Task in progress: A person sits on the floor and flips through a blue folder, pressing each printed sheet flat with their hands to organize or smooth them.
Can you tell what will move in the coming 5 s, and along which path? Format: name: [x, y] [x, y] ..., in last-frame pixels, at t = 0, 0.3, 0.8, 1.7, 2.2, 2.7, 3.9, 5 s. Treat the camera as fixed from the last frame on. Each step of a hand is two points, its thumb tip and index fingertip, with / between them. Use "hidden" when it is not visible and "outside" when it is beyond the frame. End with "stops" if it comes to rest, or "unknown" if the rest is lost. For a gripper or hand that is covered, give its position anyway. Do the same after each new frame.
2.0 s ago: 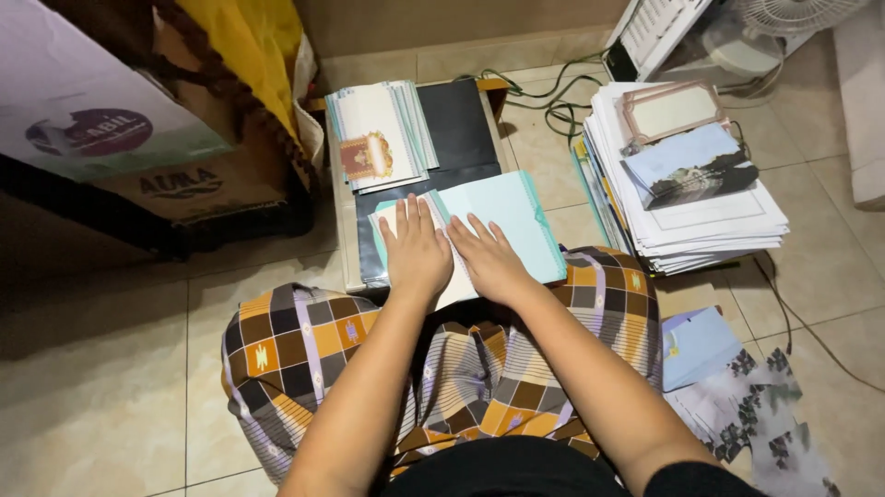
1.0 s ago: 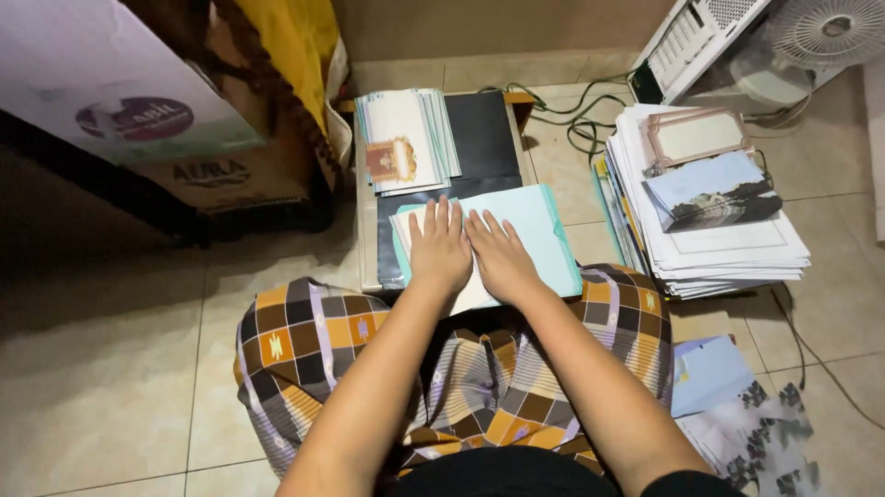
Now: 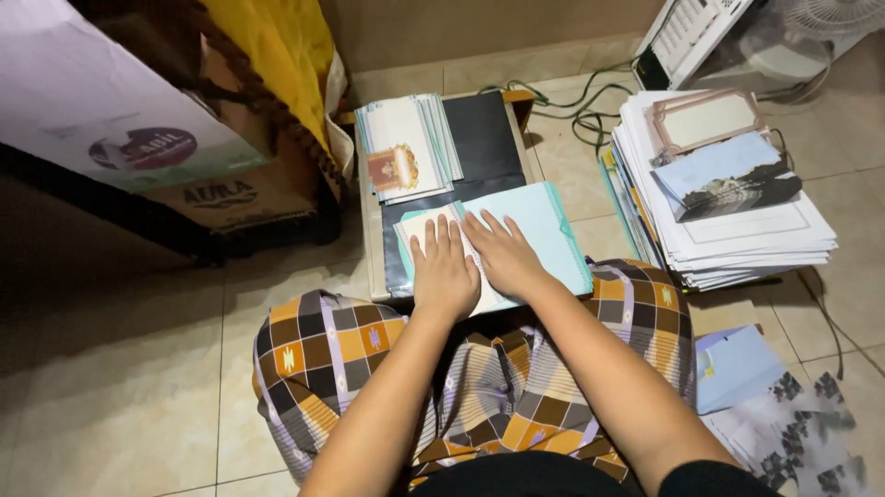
cream and turquoise invitation card: [445, 261] [446, 264] [452, 257] [451, 262] [450, 263] [445, 264] [448, 261] [430, 273]
left hand: [469, 260]/[452, 226] [465, 255]/[451, 224] [468, 255]/[452, 222] [466, 254]/[451, 224] [466, 254]/[449, 223] [474, 255]/[463, 226] [468, 258]/[458, 225] [427, 314]/[460, 276]
right hand: [487, 249]/[462, 224] [494, 258]/[469, 232] [479, 242]/[461, 213] [498, 272]/[474, 244] [476, 238]/[456, 212] [500, 288]/[480, 259] [475, 241]/[461, 217] [525, 265]/[518, 250]

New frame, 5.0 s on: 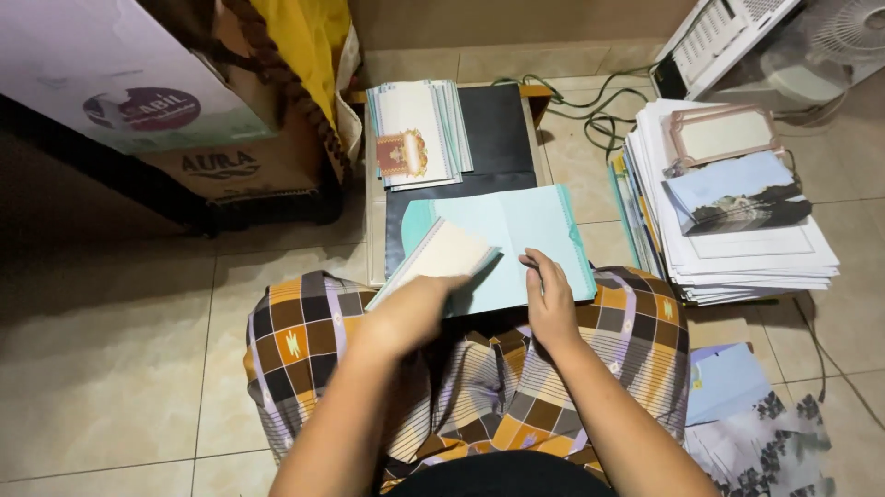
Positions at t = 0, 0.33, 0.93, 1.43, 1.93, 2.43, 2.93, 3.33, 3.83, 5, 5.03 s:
cream and turquoise invitation card: [436, 269] [444, 119] [414, 130] stops
cream and turquoise invitation card: [503, 243] [503, 243] [503, 243] [517, 242] [515, 244] [518, 247] [499, 254] [497, 255] [497, 260] [486, 262] [485, 261]
left hand: [429, 311]/[465, 274] [400, 156]/[420, 135] [454, 193]/[459, 177] [507, 248]/[505, 237] [490, 239]/[494, 245] [491, 244]/[492, 238] [482, 230]/[476, 197] [497, 238]/[495, 209] [493, 238]/[490, 209] [490, 235]/[483, 206] [490, 235]/[482, 206]
right hand: [533, 268]/[526, 252] [515, 272]/[518, 251] [537, 260]/[541, 244] [565, 260]/[578, 251] [525, 286]/[514, 256] [499, 314]/[536, 282] [512, 281]/[504, 259] [519, 266]/[505, 237] [511, 239]/[498, 208] [519, 253]/[496, 223] [517, 246]/[493, 216]

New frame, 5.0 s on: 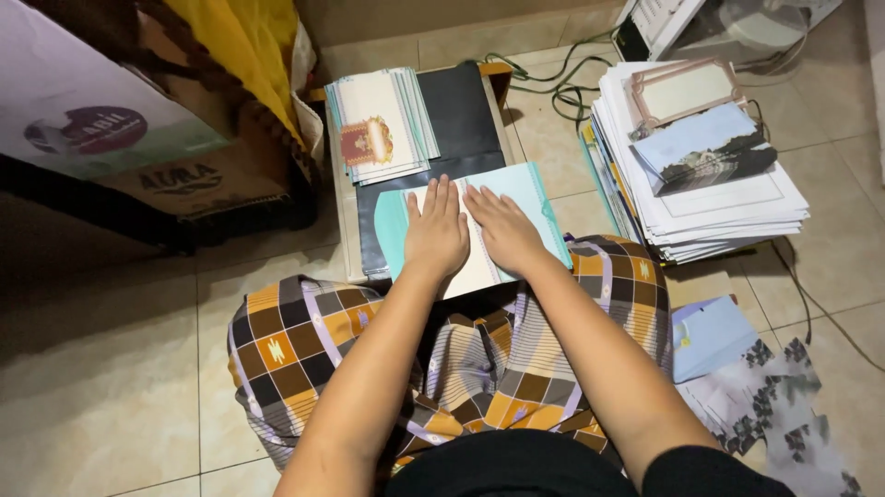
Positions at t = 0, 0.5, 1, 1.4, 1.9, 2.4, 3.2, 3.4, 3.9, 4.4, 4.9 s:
left hand: [460, 216]/[450, 188] [458, 214]/[449, 185] [458, 216]/[450, 187] [460, 214]/[455, 184] [466, 220]/[464, 192] [467, 212]/[466, 185] [458, 227]/[454, 196] [454, 227]/[455, 195] [473, 235]/[479, 218] [426, 216]/[396, 173] [455, 223]/[455, 198]
right hand: [488, 224]/[462, 196] [492, 247]/[467, 224] [489, 236]/[465, 209] [482, 216]/[468, 188] [491, 242]/[475, 216] [490, 234]/[480, 208] [500, 273]/[480, 241] [499, 282]/[491, 255] [509, 239]/[508, 229] [493, 246]/[494, 214] [485, 263]/[465, 246]

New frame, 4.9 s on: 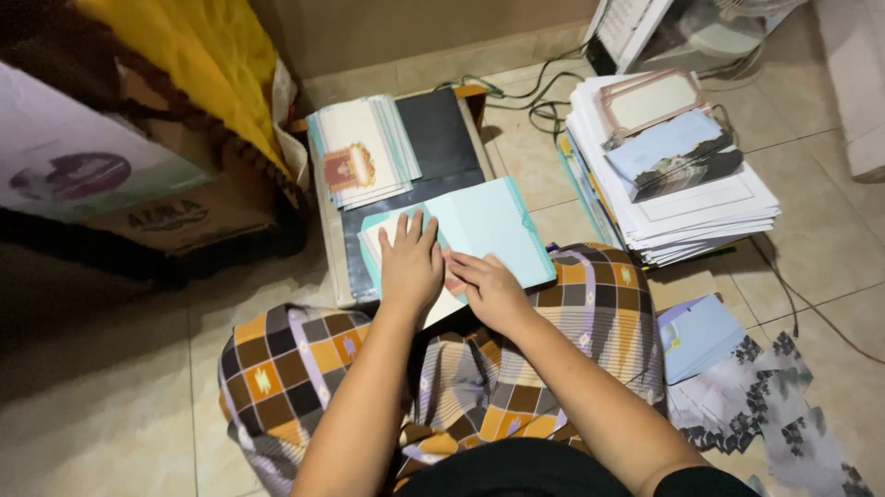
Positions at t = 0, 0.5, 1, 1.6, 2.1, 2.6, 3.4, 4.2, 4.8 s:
left hand: [437, 245]/[436, 221] [428, 247]/[425, 218] [423, 246]/[419, 223] [427, 246]/[418, 224] [436, 248]/[431, 220] [439, 249]/[430, 221] [440, 240]/[449, 234] [434, 240]/[436, 230] [429, 242]/[421, 217]
right hand: [469, 283]/[448, 267] [472, 271]/[436, 248] [450, 239]/[415, 216] [451, 238]/[425, 213] [471, 286]/[453, 260] [466, 279]/[450, 253] [477, 276]/[468, 249] [460, 279]/[449, 261] [476, 284]/[448, 253]

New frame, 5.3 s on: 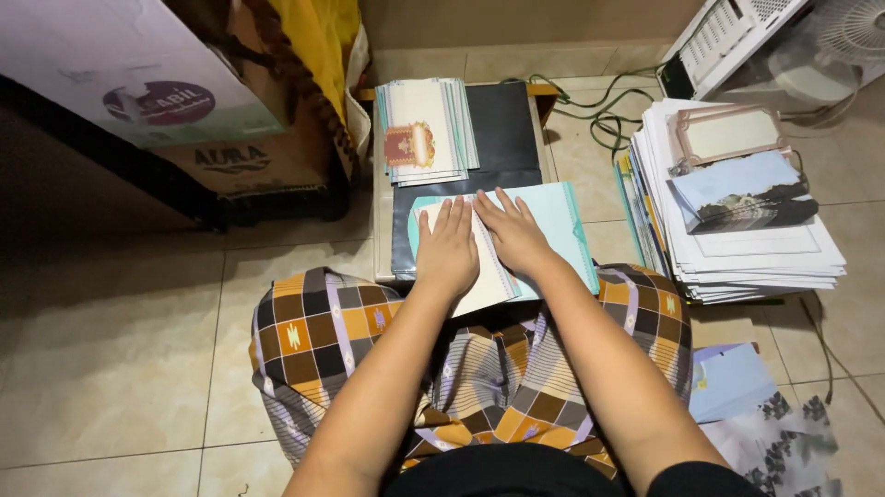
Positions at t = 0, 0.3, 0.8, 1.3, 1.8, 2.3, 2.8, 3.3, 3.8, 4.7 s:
cream and turquoise invitation card: [466, 255] [461, 254] [461, 260] [470, 253] [467, 242] [493, 187] [410, 118] [425, 122] stops
cream and turquoise invitation card: [550, 231] [550, 231] [550, 231] [550, 231] [550, 231] [550, 231] [550, 231] [550, 231] [517, 239] [478, 246]
left hand: [469, 234]/[466, 205] [469, 224]/[462, 197] [484, 234]/[484, 207] [489, 259]/[480, 220] [493, 282]/[500, 256] [440, 221]/[412, 193] [424, 215]/[410, 187] [505, 248]/[502, 217] [521, 262]/[515, 227] [502, 242]/[496, 211]
right hand: [494, 228]/[474, 203] [514, 274]/[493, 246] [506, 266]/[490, 237] [498, 235]/[482, 208] [538, 229]/[506, 224] [486, 236]/[487, 222] [450, 136]/[456, 128] [571, 249]/[588, 224] [557, 275]/[563, 244] [526, 276]/[509, 245]

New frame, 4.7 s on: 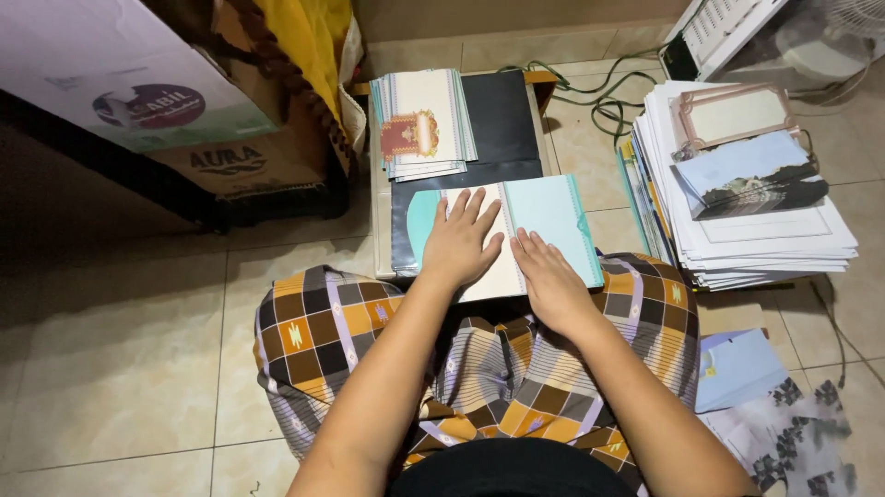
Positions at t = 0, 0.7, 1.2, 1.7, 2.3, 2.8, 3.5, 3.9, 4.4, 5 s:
cream and turquoise invitation card: [477, 243] [480, 247] [478, 241] [482, 241] [480, 243] [479, 245] [478, 241] [493, 264] [487, 216] [467, 250]
left hand: [503, 237]/[496, 205] [499, 215]/[498, 188] [494, 222]/[492, 194] [492, 222]/[490, 193] [493, 223]/[487, 194] [493, 220]/[484, 191] [490, 218]/[487, 192] [513, 247]/[526, 219] [456, 200]/[442, 177] [483, 223]/[486, 205]
right hand: [528, 271]/[510, 240] [526, 269]/[512, 238] [519, 238]/[507, 211] [509, 219]/[507, 189] [506, 218]/[503, 189] [533, 279]/[515, 245] [512, 281]/[521, 250] [532, 249]/[527, 230] [536, 244]/[559, 214] [511, 265]/[500, 259]

